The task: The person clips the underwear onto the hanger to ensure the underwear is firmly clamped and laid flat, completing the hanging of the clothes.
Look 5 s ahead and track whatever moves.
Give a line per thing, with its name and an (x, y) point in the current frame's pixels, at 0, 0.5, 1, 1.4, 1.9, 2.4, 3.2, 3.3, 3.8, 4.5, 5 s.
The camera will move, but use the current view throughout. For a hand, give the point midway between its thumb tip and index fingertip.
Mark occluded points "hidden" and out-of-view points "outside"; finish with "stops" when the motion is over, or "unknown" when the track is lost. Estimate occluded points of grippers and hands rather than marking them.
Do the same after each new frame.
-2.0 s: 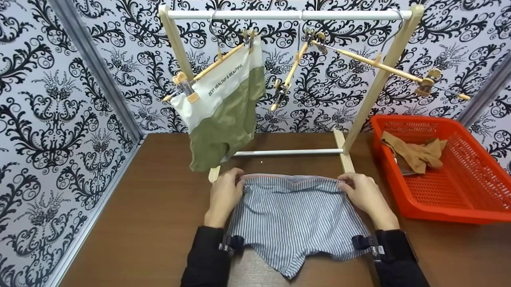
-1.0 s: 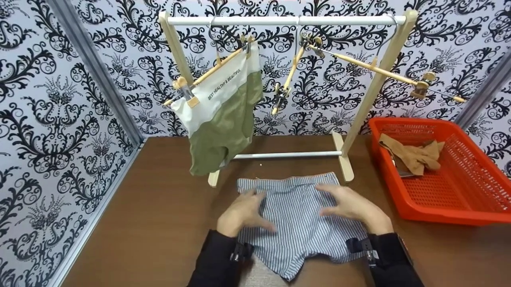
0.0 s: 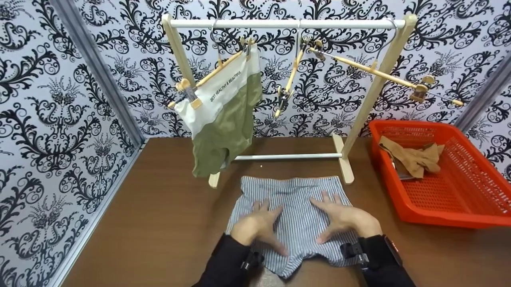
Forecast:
wooden clip hanger: (374, 72) (374, 72) (374, 72) (374, 72) (374, 72) (374, 72) (365, 68) (367, 67) (371, 72) (342, 143) (315, 152)
left hand: (287, 228) (286, 233) (288, 228) (299, 189) (317, 122) (339, 76) (371, 66) (372, 64) (376, 72) (343, 136) (316, 149)
right hand: (315, 222) (316, 223) (317, 216) (361, 158) (438, 113) (435, 97) (397, 104) (396, 104) (392, 127) (371, 170) (344, 177)

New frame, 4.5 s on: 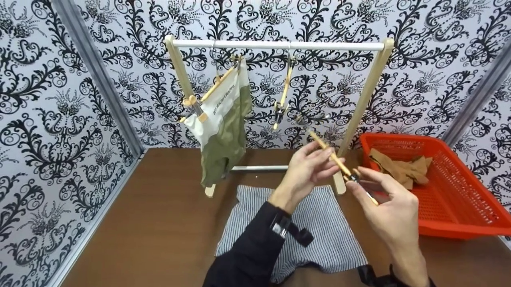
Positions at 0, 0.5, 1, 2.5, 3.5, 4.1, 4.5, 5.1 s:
wooden clip hanger: (331, 155) (306, 163) (299, 157) (296, 174) (298, 176) (289, 178) stops
left hand: (332, 147) (307, 159) (277, 164) (244, 161) (252, 166) (248, 175) (247, 183) (249, 179)
right hand: (356, 179) (331, 186) (331, 174) (339, 176) (338, 174) (322, 174) stops

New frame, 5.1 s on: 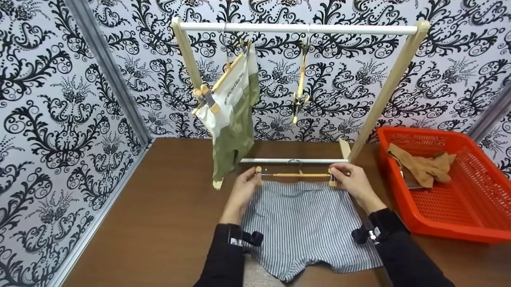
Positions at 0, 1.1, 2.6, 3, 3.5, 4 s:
left hand: (259, 173) (274, 194) (270, 194) (259, 189) (256, 187) (253, 183)
right hand: (333, 171) (325, 184) (325, 188) (324, 186) (280, 175) (261, 178)

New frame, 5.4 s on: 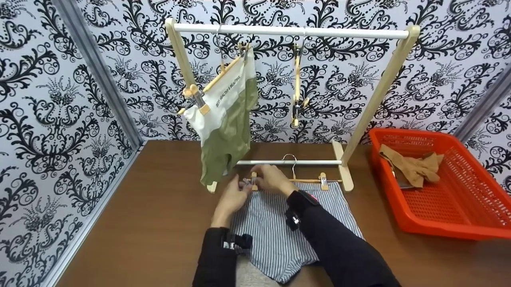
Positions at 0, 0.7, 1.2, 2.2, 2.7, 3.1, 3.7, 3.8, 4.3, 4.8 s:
blue and white striped underwear: (281, 230) (283, 227) (281, 227) (278, 226) (279, 228) (281, 228) (284, 227) (286, 227) (290, 228) (293, 226)
wooden clip hanger: (294, 180) (291, 178) (292, 178) (292, 176) (289, 176) (289, 177) (283, 180) (283, 180) stops
left hand: (245, 182) (252, 180) (252, 182) (250, 181) (249, 177) (248, 177) (247, 180) (247, 180) (247, 177) (272, 177)
right hand: (254, 179) (252, 174) (252, 173) (253, 170) (250, 172) (250, 172) (266, 169) (275, 170) (317, 175) (333, 183)

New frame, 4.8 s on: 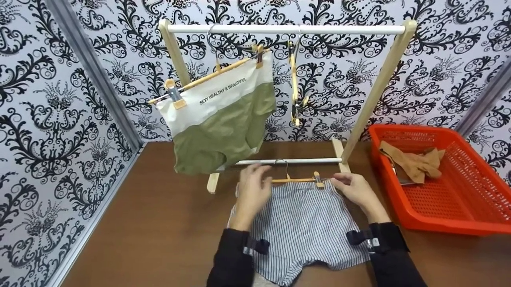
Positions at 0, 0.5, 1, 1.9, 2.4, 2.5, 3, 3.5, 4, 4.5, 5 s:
blue and white striped underwear: (292, 226) (299, 229) (302, 227) (309, 226) (308, 225) stops
left hand: (272, 176) (309, 196) (318, 179) (318, 179) (321, 177) (321, 177) (322, 176) (321, 169) (322, 172) (323, 168) (322, 168)
right hand: (333, 181) (333, 185) (331, 185) (329, 185) (324, 189) (323, 189) (325, 188) (322, 187) (326, 182) stops

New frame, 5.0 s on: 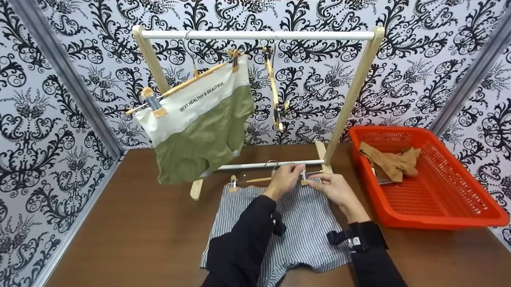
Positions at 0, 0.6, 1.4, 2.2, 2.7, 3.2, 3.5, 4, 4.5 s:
blue and white striped underwear: (291, 225) (293, 224) (294, 224) (293, 223) (291, 225) (285, 228) stops
left hand: (305, 170) (304, 165) (304, 166) (303, 165) (304, 170) (304, 175) (292, 173) (273, 189) (272, 186)
right hand: (310, 183) (311, 186) (311, 186) (313, 177) (314, 176) (315, 174) (312, 173) (300, 187) (298, 196)

